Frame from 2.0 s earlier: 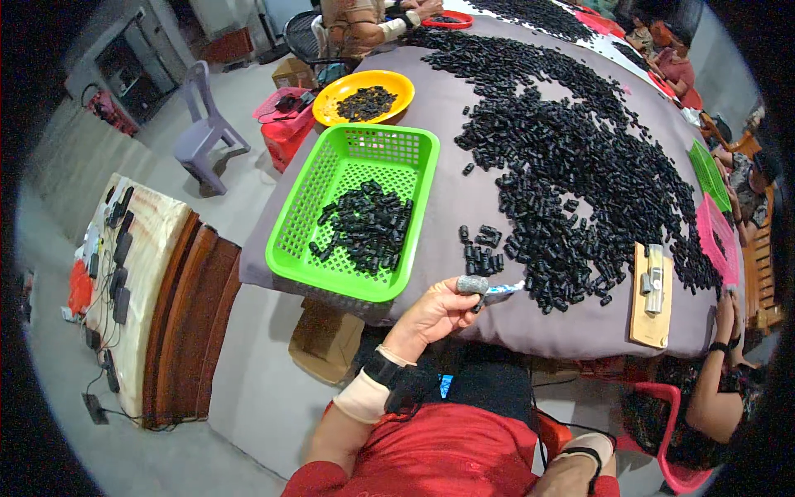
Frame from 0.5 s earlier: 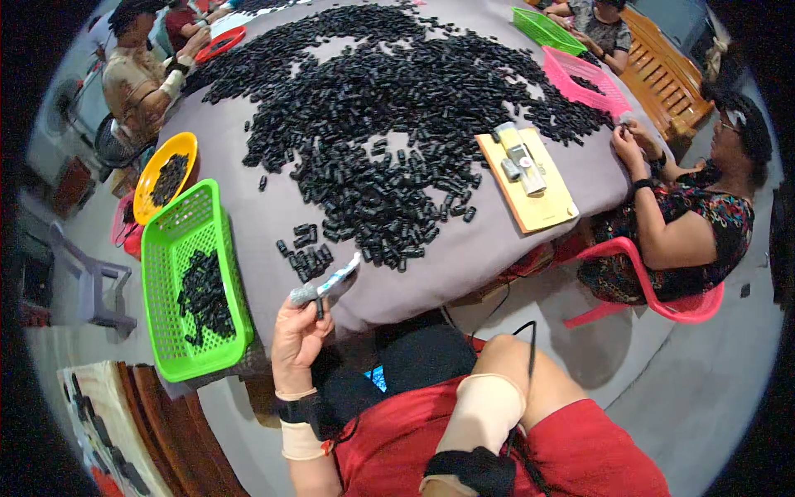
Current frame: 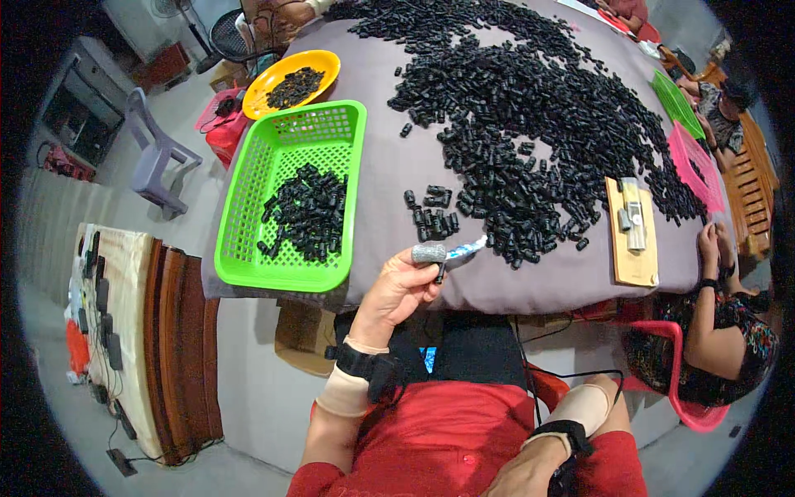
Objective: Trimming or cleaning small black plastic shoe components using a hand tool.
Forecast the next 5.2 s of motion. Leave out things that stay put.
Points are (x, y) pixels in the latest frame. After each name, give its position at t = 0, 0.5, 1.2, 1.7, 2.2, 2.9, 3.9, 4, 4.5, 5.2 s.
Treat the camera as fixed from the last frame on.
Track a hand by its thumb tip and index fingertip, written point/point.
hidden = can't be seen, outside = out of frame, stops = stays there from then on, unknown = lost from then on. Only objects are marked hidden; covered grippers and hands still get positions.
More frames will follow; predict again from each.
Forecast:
small trimming knife with blue-and-white handle: (463, 251) (463, 253) (461, 251) (459, 250) (459, 252) (469, 245) (443, 266) stops
small black plastic component: (440, 272) (442, 273) (438, 272) (441, 268) (442, 269) (440, 254) stops
left hand: (435, 269)/(439, 252) (439, 270)/(444, 253) (434, 269)/(438, 252) (434, 265)/(441, 248) (436, 265)/(441, 251) (430, 253)/(436, 242) stops
right hand: outside outside outside (523, 308)/(459, 263) (468, 279)/(466, 255) (469, 259)/(468, 239) (453, 269)/(446, 255) stops

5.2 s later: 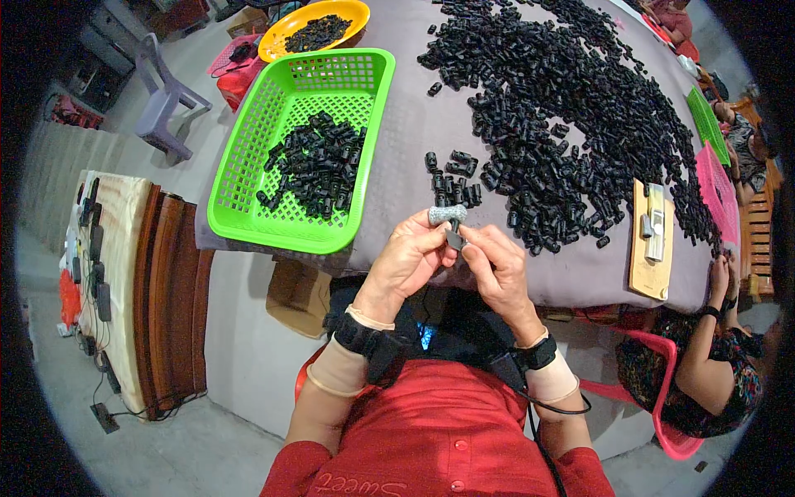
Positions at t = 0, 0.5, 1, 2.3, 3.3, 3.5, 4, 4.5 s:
small trimming knife with blue-and-white handle: (460, 244) (459, 241) (459, 241) (497, 223) (487, 233) (499, 242) (502, 241) (499, 234)
small black plastic component: (455, 227) (455, 226) (454, 224) hidden (296, 116) stops
small black plastic component: hidden hidden hidden hidden (458, 225) (469, 231) (470, 240) (468, 232)
left hand: (447, 227)/(457, 213) (447, 222)/(456, 215) (447, 223)/(455, 215) (329, 153)/(317, 137) (450, 223)/(451, 212) (460, 233)/(460, 219) (462, 242)/(463, 232) (465, 239)/(467, 232)
right hand: (468, 246)/(464, 229) (469, 245)/(465, 229) (468, 244)/(464, 230) (503, 228)/(485, 220) (484, 238)/(481, 223) (475, 244)/(476, 226) (477, 241)/(479, 231) (473, 232)/(476, 221)

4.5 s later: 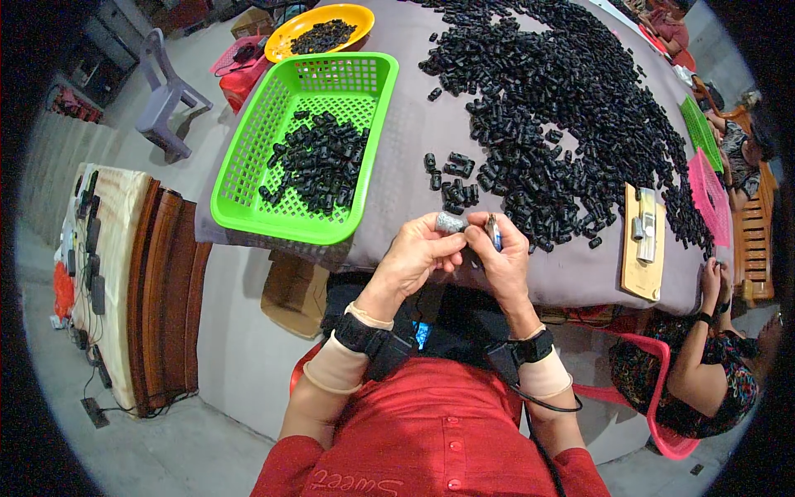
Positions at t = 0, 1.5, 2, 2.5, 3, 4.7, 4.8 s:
small trimming knife with blue-and-white handle: (494, 232) (453, 237) (452, 236) (450, 235) (452, 232) (492, 237) (493, 237)
small black plastic component: (465, 230) (448, 223) (449, 222) (448, 222) (449, 223) hidden hidden
left hand: (462, 236)/(464, 230) (438, 226)/(448, 213) (442, 222)/(449, 214) (442, 223)/(449, 214) (442, 226)/(449, 216) (433, 175)/(427, 169) (435, 177)/(429, 171)
right hand: (470, 231)/(473, 220) (463, 245)/(459, 228) (462, 244)/(459, 228) (459, 243)/(457, 229) (457, 240)/(458, 230) (470, 234)/(474, 228) (470, 235)/(474, 228)

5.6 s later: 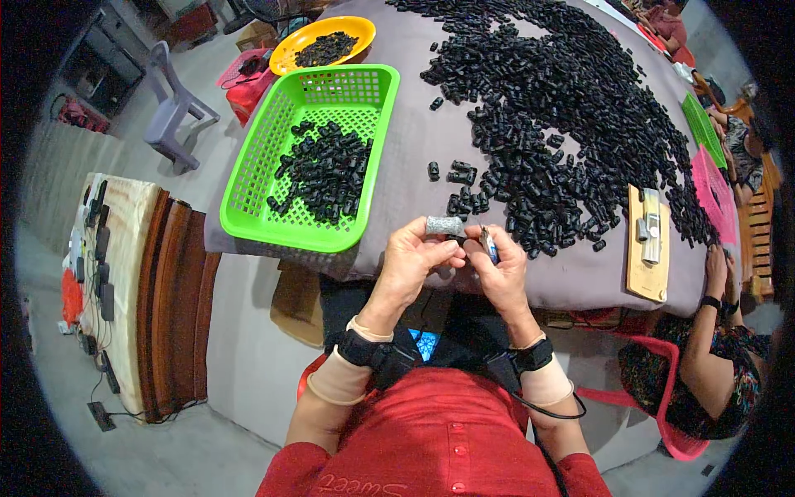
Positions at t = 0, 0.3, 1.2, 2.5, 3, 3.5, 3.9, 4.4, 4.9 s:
small trimming knife with blue-and-white handle: (489, 246) (492, 246) (516, 222) (460, 244) (455, 246) (455, 245) (454, 244) (458, 240) (484, 239)
left hand: (452, 242)/(455, 231) (453, 240)/(458, 227) (482, 222)/(488, 214) (443, 230)/(453, 220) (441, 231)/(452, 220) (440, 231)/(451, 220) (442, 230)/(452, 220) (446, 232)/(455, 224) (453, 235)/(459, 224)
right hand: (473, 246)/(471, 233) (475, 248)/(473, 237) (497, 216)/(490, 210) (464, 252)/(462, 236) (461, 254)/(460, 236) (460, 254)/(460, 236) (461, 253)/(459, 236) (462, 246)/(462, 235) (468, 244)/(470, 230)

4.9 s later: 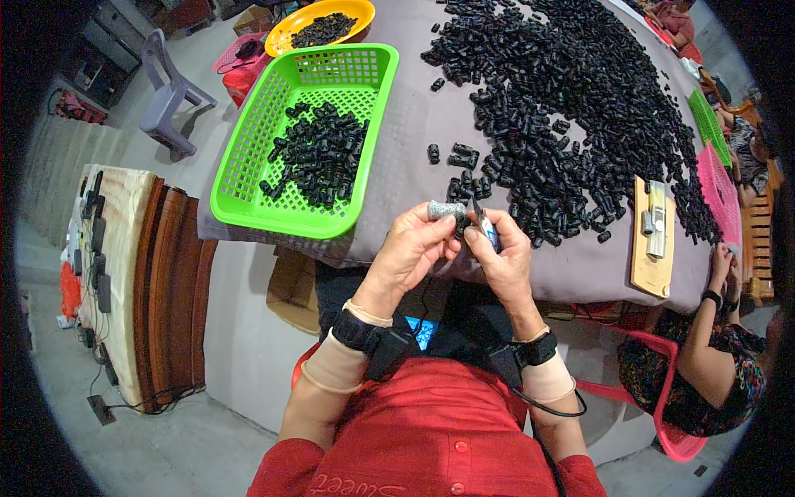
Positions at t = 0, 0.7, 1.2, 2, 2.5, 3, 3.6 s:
small trimming knife with blue-and-white handle: (486, 226) (499, 224) (496, 227) (500, 225) (496, 219) (459, 230) (458, 227)
small black plastic component: hidden hidden (462, 204) (470, 225) (461, 227) (452, 213) (451, 213)
left hand: (454, 221)/(460, 210) (345, 154)/(322, 137) (451, 209)/(457, 196) (464, 227)/(469, 212) (458, 224)/(464, 209) (442, 216)/(451, 201) (443, 215)/(455, 202)
right hand: (469, 231)/(471, 217) (480, 228)/(482, 215) (476, 228)/(481, 214) (477, 224)/(477, 221) (485, 226)/(482, 218) (469, 236)/(462, 222) (467, 234)/(462, 221)

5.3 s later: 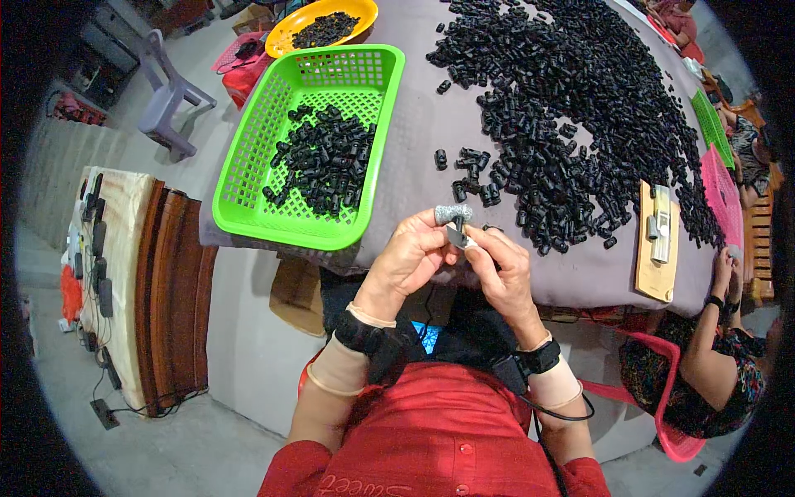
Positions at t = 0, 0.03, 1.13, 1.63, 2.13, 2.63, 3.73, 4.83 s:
small trimming knife with blue-and-white handle: (463, 241) (463, 241) (462, 230) (491, 220) (489, 221) (507, 235) (513, 240) (506, 245)
small black plastic component: (458, 224) (459, 224) (458, 223) (313, 136) hidden hidden hidden hidden
small black plastic component: (460, 191) (460, 191) (460, 191) (460, 191) (466, 213) (472, 232) stops
left hand: (450, 225)/(462, 216) (450, 226)/(462, 217) (455, 225)/(464, 214) (357, 159)/(347, 132) (467, 192)/(451, 182) (472, 239)/(479, 210) (472, 221)/(476, 216) (469, 225)/(475, 219)
right hand: (470, 248)/(467, 230) (470, 248)/(468, 230) (472, 238)/(470, 229) (495, 229)/(487, 223) (494, 230)/(487, 223) (481, 232)/(483, 225) (485, 236)/(484, 229) (479, 239)/(482, 228)

